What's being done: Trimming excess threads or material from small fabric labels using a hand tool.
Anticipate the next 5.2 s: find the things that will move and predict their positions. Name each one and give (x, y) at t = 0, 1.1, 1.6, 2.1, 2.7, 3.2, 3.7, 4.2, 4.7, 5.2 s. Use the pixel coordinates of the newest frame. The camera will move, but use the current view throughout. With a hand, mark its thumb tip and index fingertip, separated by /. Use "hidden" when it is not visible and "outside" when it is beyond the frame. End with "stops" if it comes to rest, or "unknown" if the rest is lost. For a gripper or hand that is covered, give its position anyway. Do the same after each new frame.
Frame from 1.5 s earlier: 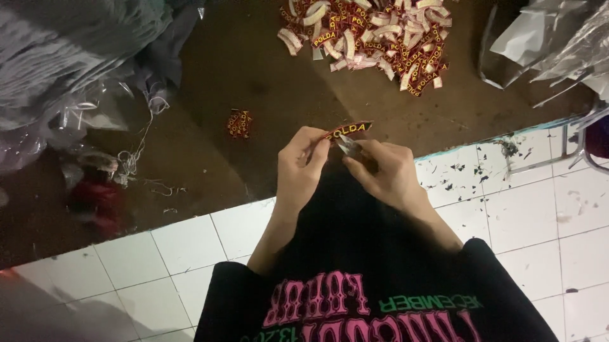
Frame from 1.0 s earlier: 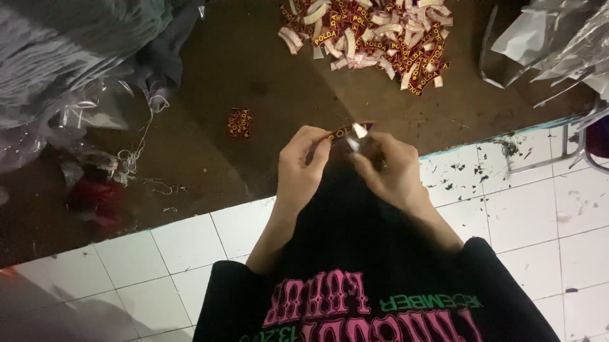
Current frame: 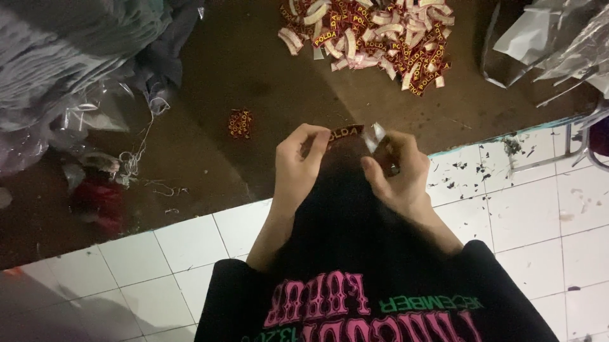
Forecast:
metal thread snips: (379, 143) (358, 153) (356, 146) (355, 152) (354, 153) (362, 153) (358, 145) (352, 150) stops
left hand: (326, 131)/(333, 139) (329, 143)/(336, 145) (329, 146)/(339, 147) (326, 143)/(335, 143) (329, 145)/(336, 144) (333, 146)/(338, 142) (338, 151)/(345, 145) (334, 149)/(342, 146) (333, 148)/(339, 145) (338, 152)/(342, 149)
right hand: (365, 158)/(384, 143) (349, 166)/(363, 155) (347, 161)/(356, 149) (345, 167)/(356, 151) (346, 164)/(352, 150) (348, 159)/(359, 148) (351, 157)/(357, 149) (347, 162)/(355, 145) (351, 159)/(355, 148) (343, 153)/(347, 140)

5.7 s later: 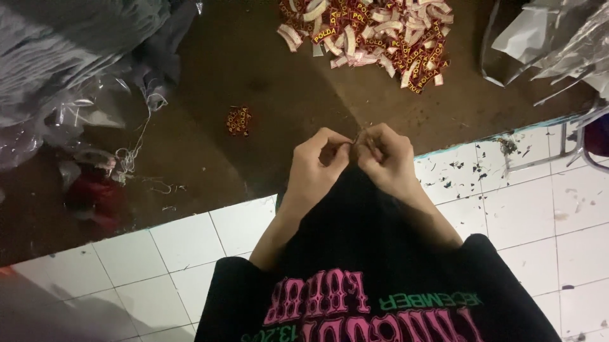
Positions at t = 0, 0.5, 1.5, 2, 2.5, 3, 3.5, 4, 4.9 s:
metal thread snips: (372, 149) (354, 142) (367, 141) (360, 139) (362, 137) (362, 142) (373, 149) (372, 165) (360, 143)
maroon POLDA fabric label: (352, 143) (344, 128) (349, 136) (334, 128) (336, 130) (338, 131) (347, 135) stops
left hand: (349, 147)/(352, 145) (336, 140)/(341, 137) (346, 145)/(348, 140) (328, 136)/(338, 128) (331, 137)/(338, 132) (332, 139)/(337, 138) (343, 147)/(344, 146) (337, 139)/(339, 140) (340, 141)/(345, 144)
right hand: (360, 148)/(360, 142) (350, 154)/(356, 140) (352, 137)/(357, 138) (350, 151)/(365, 137) (354, 155)/(370, 135) (354, 156)/(364, 141) (356, 143)/(357, 129) (354, 164)/(355, 165) (349, 158)/(361, 143)

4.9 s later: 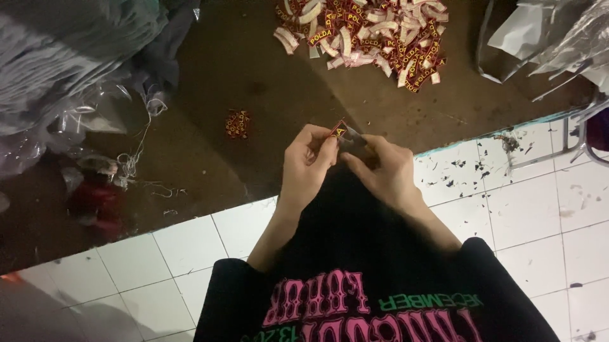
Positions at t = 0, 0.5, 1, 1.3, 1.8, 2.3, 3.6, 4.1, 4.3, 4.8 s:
metal thread snips: (355, 142) (352, 146) (358, 140) (386, 127) (389, 123) (346, 158) (350, 147) (362, 150) (368, 150) (388, 134)
maroon POLDA fabric label: (338, 131) (337, 135) (336, 134) (344, 136) (349, 130) (351, 123) (351, 123) (349, 122) (347, 139) (348, 137)
left hand: (335, 140)/(340, 143) (331, 142)/(338, 143) (329, 142)/(336, 142) (335, 151)/(333, 154) (332, 139)/(340, 142) (336, 141)/(346, 142) (330, 139)/(341, 135) (329, 137)/(339, 135) (337, 141)/(347, 140) (337, 140)/(344, 141)
right hand: (345, 157)/(356, 142) (349, 159)/(355, 145) (351, 152)/(361, 139) (373, 125)/(384, 140) (372, 125)/(376, 116) (356, 146)/(339, 138) (347, 157)/(358, 145) (350, 161)/(364, 143) (338, 146)/(348, 128) (364, 136)/(363, 133)

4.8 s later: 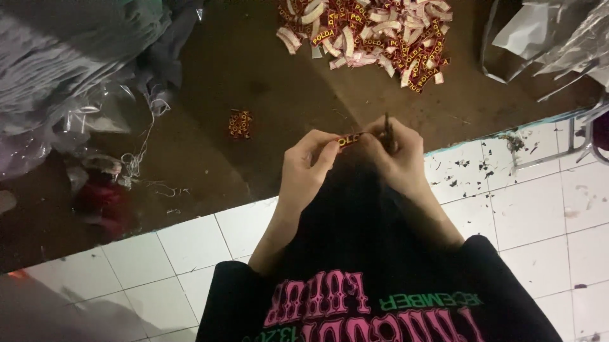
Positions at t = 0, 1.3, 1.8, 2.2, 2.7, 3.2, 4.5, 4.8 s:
metal thread snips: (389, 136) (351, 147) (345, 146) (387, 125) (390, 120) (413, 83) (403, 57) (413, 56)
maroon POLDA fabric label: (349, 140) (340, 134) (338, 132) (339, 130) (343, 130) (369, 101) (266, 118) (266, 118)
left hand: (338, 143)/(344, 143) (326, 142)/(334, 144) (325, 140)/(333, 141) (324, 136)/(334, 138) (322, 114)/(336, 125) (339, 105)/(354, 126) (314, 132)/(307, 125) (329, 133)/(327, 126)
right hand: (365, 138)/(364, 135) (346, 157)/(347, 145) (341, 158)/(348, 144) (358, 134)/(359, 115) (360, 127)/(362, 133) (379, 103)/(383, 110) (395, 64)/(411, 63) (408, 62)/(415, 66)

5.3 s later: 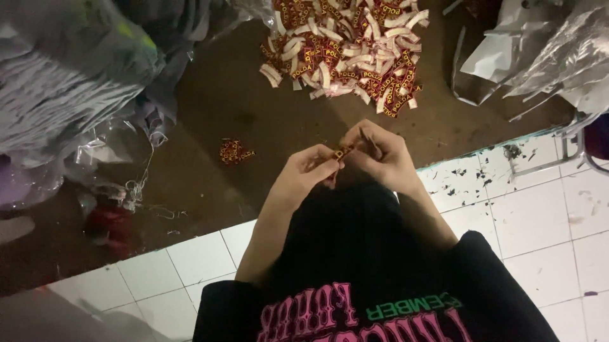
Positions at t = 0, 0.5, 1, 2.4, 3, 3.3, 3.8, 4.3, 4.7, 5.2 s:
metal thread snips: (371, 145) (365, 145) (365, 136) (336, 159) (336, 164) (341, 165) (340, 176) (321, 155) (322, 152) (320, 158)
maroon POLDA fabric label: (343, 153) (332, 145) (337, 158) (329, 141) (310, 134) (314, 131) (311, 134) (308, 140) (315, 140) (315, 144)
left hand: (339, 164)/(340, 165) (290, 140)/(300, 148) (333, 164)/(333, 170) (319, 157)/(321, 156) (306, 156)/(309, 158) (314, 155)/(314, 158) (297, 151)/(300, 156) (294, 154)/(298, 159) (299, 156)/(304, 161) (294, 157)/(305, 164)
right hand: (347, 159)/(344, 156) (340, 155)/(342, 160) (340, 147)/(340, 148) (330, 155)/(335, 155) (315, 158)/(315, 145) (319, 155)/(318, 151) (325, 173)/(323, 174) (322, 170)/(330, 151) (317, 169)/(324, 150) (319, 173)/(323, 154)

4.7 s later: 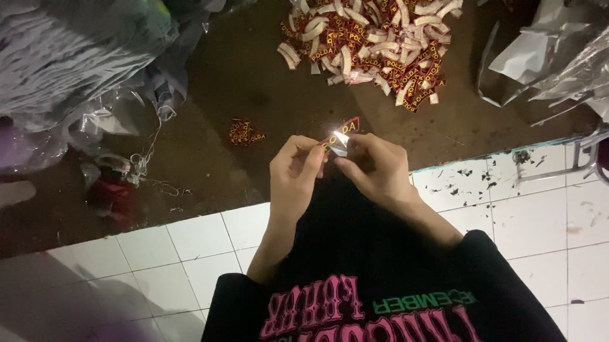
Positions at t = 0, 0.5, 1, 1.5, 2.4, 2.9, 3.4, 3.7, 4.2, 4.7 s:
metal thread snips: (343, 145) (341, 151) (341, 152) (368, 162) (343, 150) (340, 152) (337, 152) (339, 153) (344, 147) (346, 151)
left hand: (323, 148)/(326, 154) (317, 148)/(327, 157) (321, 149)/(326, 149) (315, 143)/(317, 143) (323, 150)/(327, 148) (320, 150)/(328, 151) (316, 150)/(327, 149) stops
right hand: (336, 163)/(346, 143) (338, 167)/(345, 147) (340, 162)/(343, 152) (358, 160)/(348, 143) (339, 164)/(350, 145) (334, 167)/(343, 146) (336, 164)/(339, 146) (337, 163)/(339, 148) (340, 160)/(346, 145) (339, 170)/(349, 149)

